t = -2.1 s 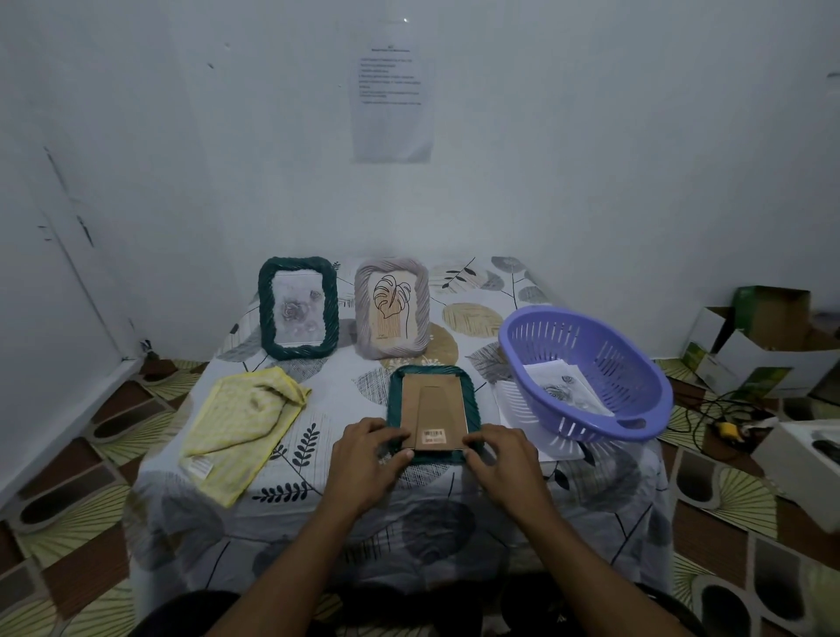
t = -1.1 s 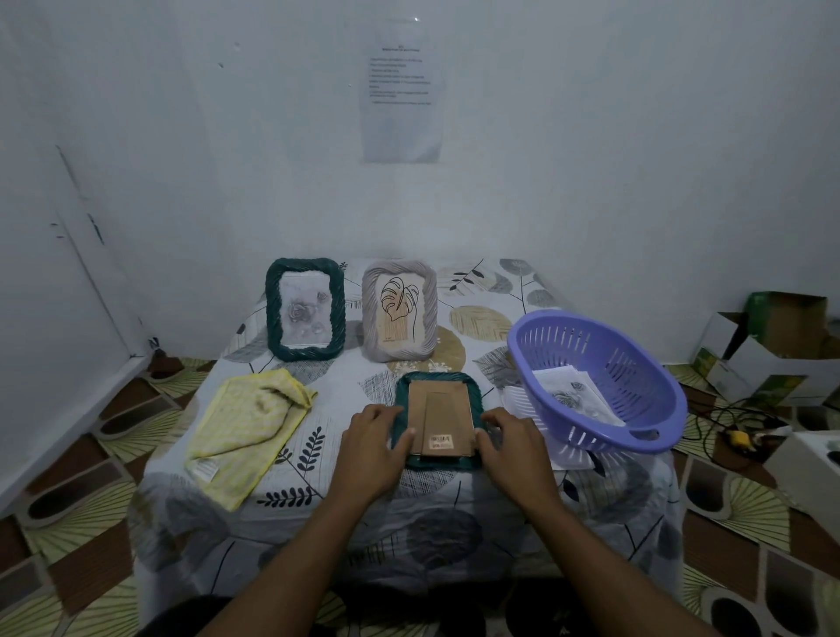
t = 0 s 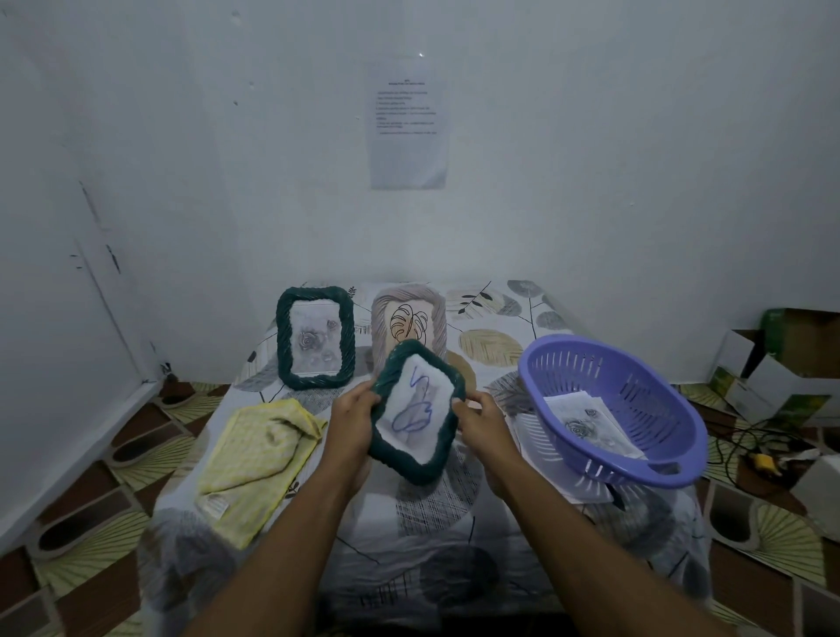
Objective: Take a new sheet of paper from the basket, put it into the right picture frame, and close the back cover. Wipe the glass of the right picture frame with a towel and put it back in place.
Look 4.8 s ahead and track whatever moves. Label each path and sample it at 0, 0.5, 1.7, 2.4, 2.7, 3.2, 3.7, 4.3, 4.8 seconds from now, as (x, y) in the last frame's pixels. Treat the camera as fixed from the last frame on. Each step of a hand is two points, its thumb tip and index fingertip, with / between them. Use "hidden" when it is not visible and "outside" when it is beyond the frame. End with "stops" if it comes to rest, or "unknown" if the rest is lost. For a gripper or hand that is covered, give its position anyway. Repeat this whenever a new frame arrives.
green picture frame with cat picture: (416, 411) (423, 431) (444, 411) (446, 414) (441, 421) (458, 423) (460, 412) (444, 424) (438, 425)
yellow checked towel: (260, 465) (260, 465) (352, 453) (399, 404) (392, 413) (396, 424) (391, 443) (390, 426) (387, 431)
left hand: (376, 401)/(397, 390) (321, 412)/(318, 399) (415, 411)/(407, 386) (452, 418)/(446, 372) (437, 423)/(431, 379) (455, 461)/(469, 418) (439, 480)/(455, 441) (429, 434)/(432, 392) (427, 440)/(419, 384)
right hand: (454, 397)/(456, 396) (462, 404)/(452, 396) (482, 380)/(472, 370) (480, 383)/(469, 372) (478, 392)/(467, 381) (493, 389)/(478, 381) (500, 382)/(488, 376) (480, 390)/(466, 385) (475, 388)/(461, 384)

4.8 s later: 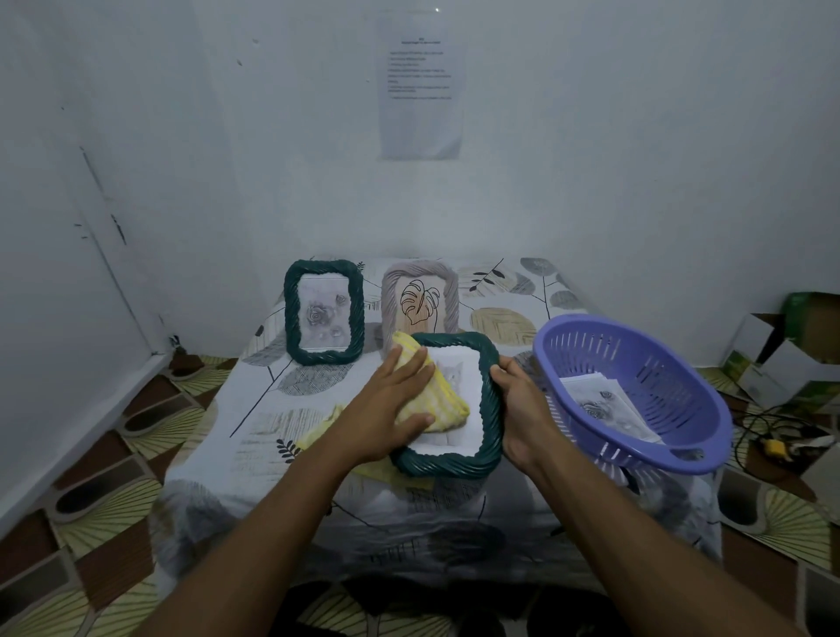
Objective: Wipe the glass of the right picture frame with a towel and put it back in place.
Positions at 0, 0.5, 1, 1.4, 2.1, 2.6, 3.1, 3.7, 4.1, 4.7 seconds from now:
green picture frame with cat picture: (450, 405) (454, 407) (461, 413) (455, 414) (473, 393) (474, 385) (459, 400) (453, 384) (458, 369) (512, 268)
yellow checked towel: (400, 410) (403, 409) (395, 419) (405, 403) (405, 425) (376, 428) (327, 426) (276, 415) stops
left hand: (440, 419)/(431, 362) (457, 419)/(450, 363) (447, 444)/(463, 405) (455, 413)/(465, 374) (450, 455)/(465, 416) (369, 399)/(361, 374) (352, 436)/(328, 416) (408, 341)/(410, 355) (419, 333)/(437, 333) (478, 236)/(500, 246)
right hand: (489, 368)/(475, 362) (490, 372)/(475, 365) (498, 379)/(484, 372) (494, 380)/(481, 373) (513, 364)/(501, 354) (519, 358)/(509, 351) (502, 371)/(489, 361) (493, 351)/(480, 340) (504, 325)/(489, 335) (565, 225)/(547, 244)

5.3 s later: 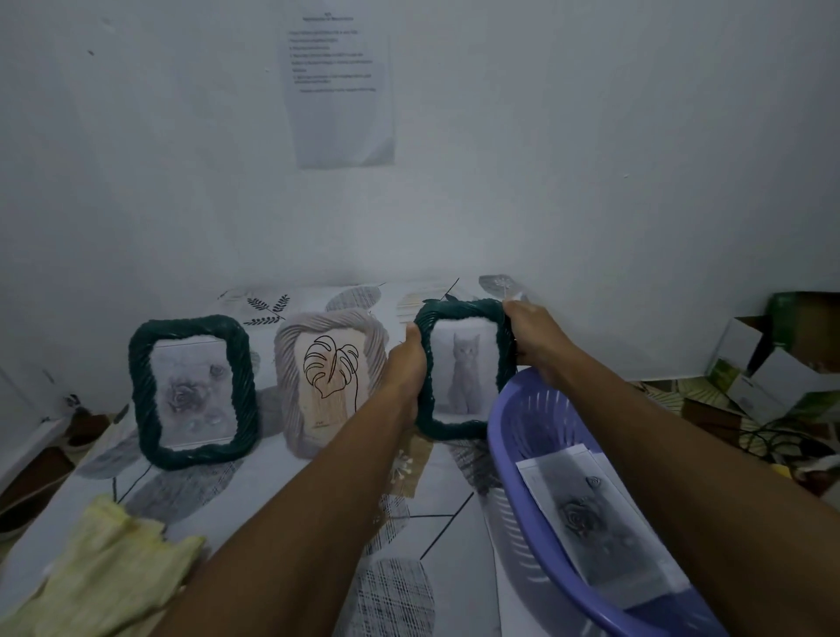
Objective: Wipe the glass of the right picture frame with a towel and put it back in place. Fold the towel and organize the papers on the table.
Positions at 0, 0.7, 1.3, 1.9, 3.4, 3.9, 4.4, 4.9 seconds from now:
green picture frame with cat picture: (465, 368) (452, 375) (435, 396) stops
yellow checked towel: (105, 578) (105, 578) (105, 578) (105, 578) (247, 575) (338, 621) (353, 583) (303, 542)
grey picture frame with leaf drawing: (331, 381) (321, 385) (290, 389) (173, 484) stops
left hand: (413, 323)/(439, 349) (374, 324)/(365, 303) (289, 400)/(279, 374) (307, 469)/(299, 428) (160, 438)/(192, 433) (243, 534)/(271, 482) (214, 532)/(188, 536) (146, 435)/(135, 445)
right hand: (503, 302)/(491, 320) (479, 303)/(478, 291) (363, 405)/(365, 383) (355, 470)/(358, 430) (235, 571)/(239, 539) (313, 496)/(324, 517) (438, 459)/(438, 467) (412, 443)/(397, 453)

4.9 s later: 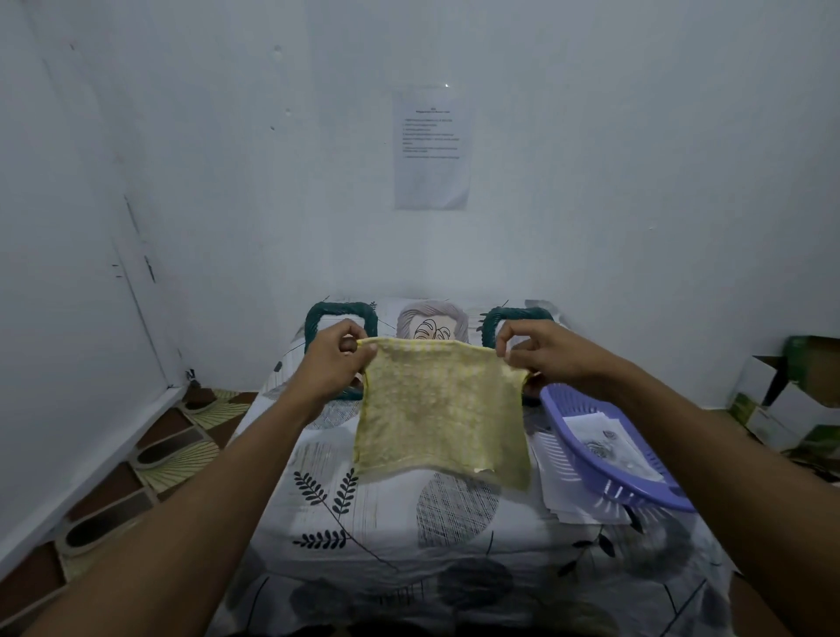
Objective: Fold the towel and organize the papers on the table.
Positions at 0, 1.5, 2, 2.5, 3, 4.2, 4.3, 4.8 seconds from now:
yellow checked towel: (442, 411) (429, 396) (435, 448) (433, 462) (429, 455) (392, 457) (383, 458) (305, 457)
left hand: (374, 344)/(368, 348) (391, 343)/(396, 336) (391, 431)/(392, 426) (394, 439)/(395, 440) (395, 425)/(395, 414) (391, 434)/(387, 431) (377, 436)/(383, 424) (306, 420)/(310, 414)
right hand: (508, 358)/(502, 360) (470, 362)/(470, 341) (477, 441)/(479, 436) (464, 439)/(465, 437) (463, 430)/(464, 422) (419, 443)/(416, 397) (405, 439)/(398, 392) (330, 432)/(334, 416)

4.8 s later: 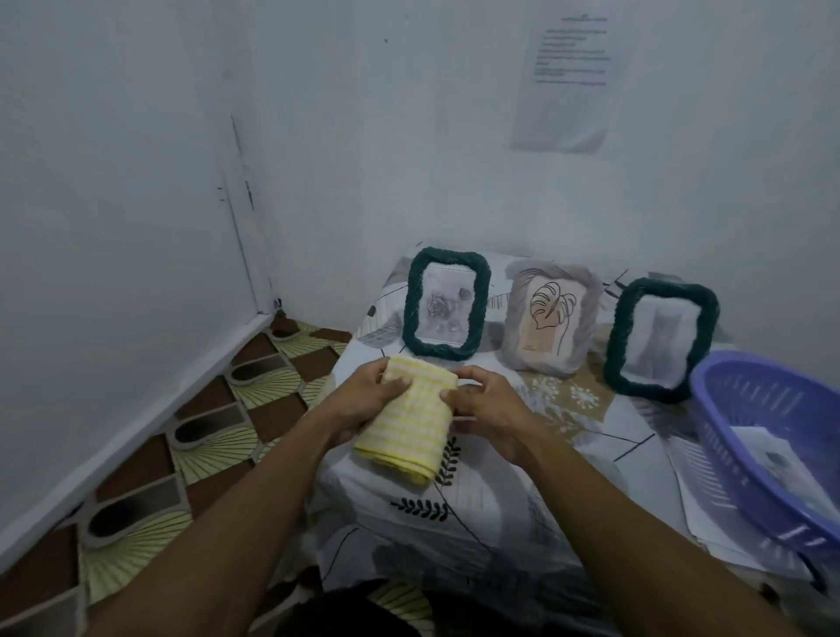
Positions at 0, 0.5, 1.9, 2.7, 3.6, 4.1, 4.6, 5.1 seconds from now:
yellow checked towel: (409, 418) (397, 413) (388, 414) stops
stack of white printed papers: (722, 512) (722, 512) (722, 512) (708, 495) (592, 408) (590, 408) (614, 392) (599, 391)
purple plastic basket: (781, 453) (781, 453) (781, 453) (780, 453) outside stops
left hand: (413, 378)/(415, 371) (389, 390)/(385, 366) (636, 455)/(608, 440) (684, 473)/(664, 435) (564, 397)/(576, 379) (556, 398)/(558, 389) (604, 395)/(605, 381) (577, 370)/(580, 358)
right hand: (439, 395)/(442, 378) (417, 398)/(422, 383) (736, 432)/(740, 405) (774, 475)/(789, 511) (626, 415)/(612, 387) (624, 412)/(606, 394) (614, 429)/(581, 393) (619, 393)/(613, 371)

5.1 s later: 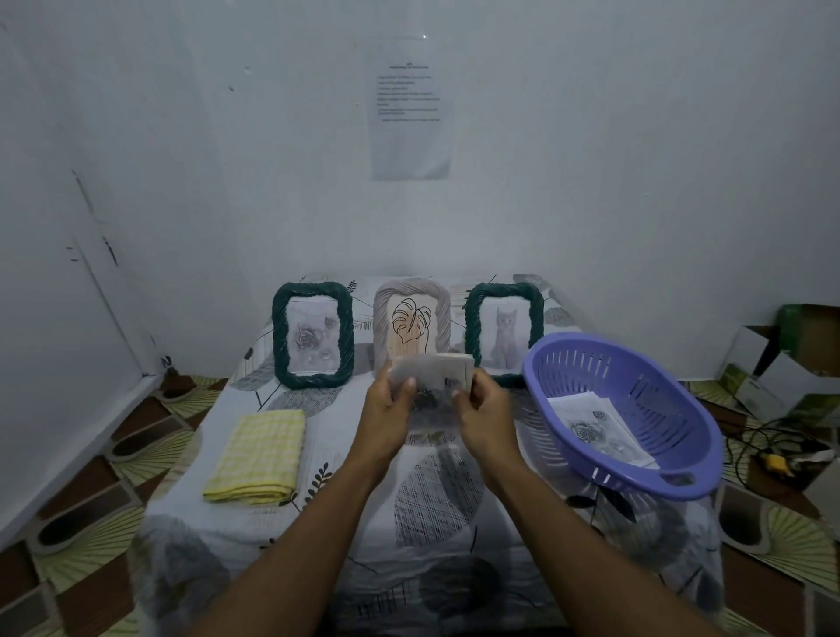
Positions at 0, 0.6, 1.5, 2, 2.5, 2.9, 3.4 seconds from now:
stack of white printed papers: (432, 391) (436, 397) (603, 420) (602, 430) (597, 435) (591, 436) (598, 433)
left hand: (413, 376)/(417, 365) (410, 395)/(421, 383) (548, 384)/(538, 365) (547, 384)/(538, 363) (544, 381)/(538, 366) (545, 380)/(541, 365) (549, 377)/(533, 361)
right hand: (454, 390)/(447, 371) (464, 402)/(447, 384) (621, 403)/(619, 404) (610, 413)/(625, 411) (553, 417)/(558, 388) (550, 412)/(560, 395) (593, 374)/(590, 362)

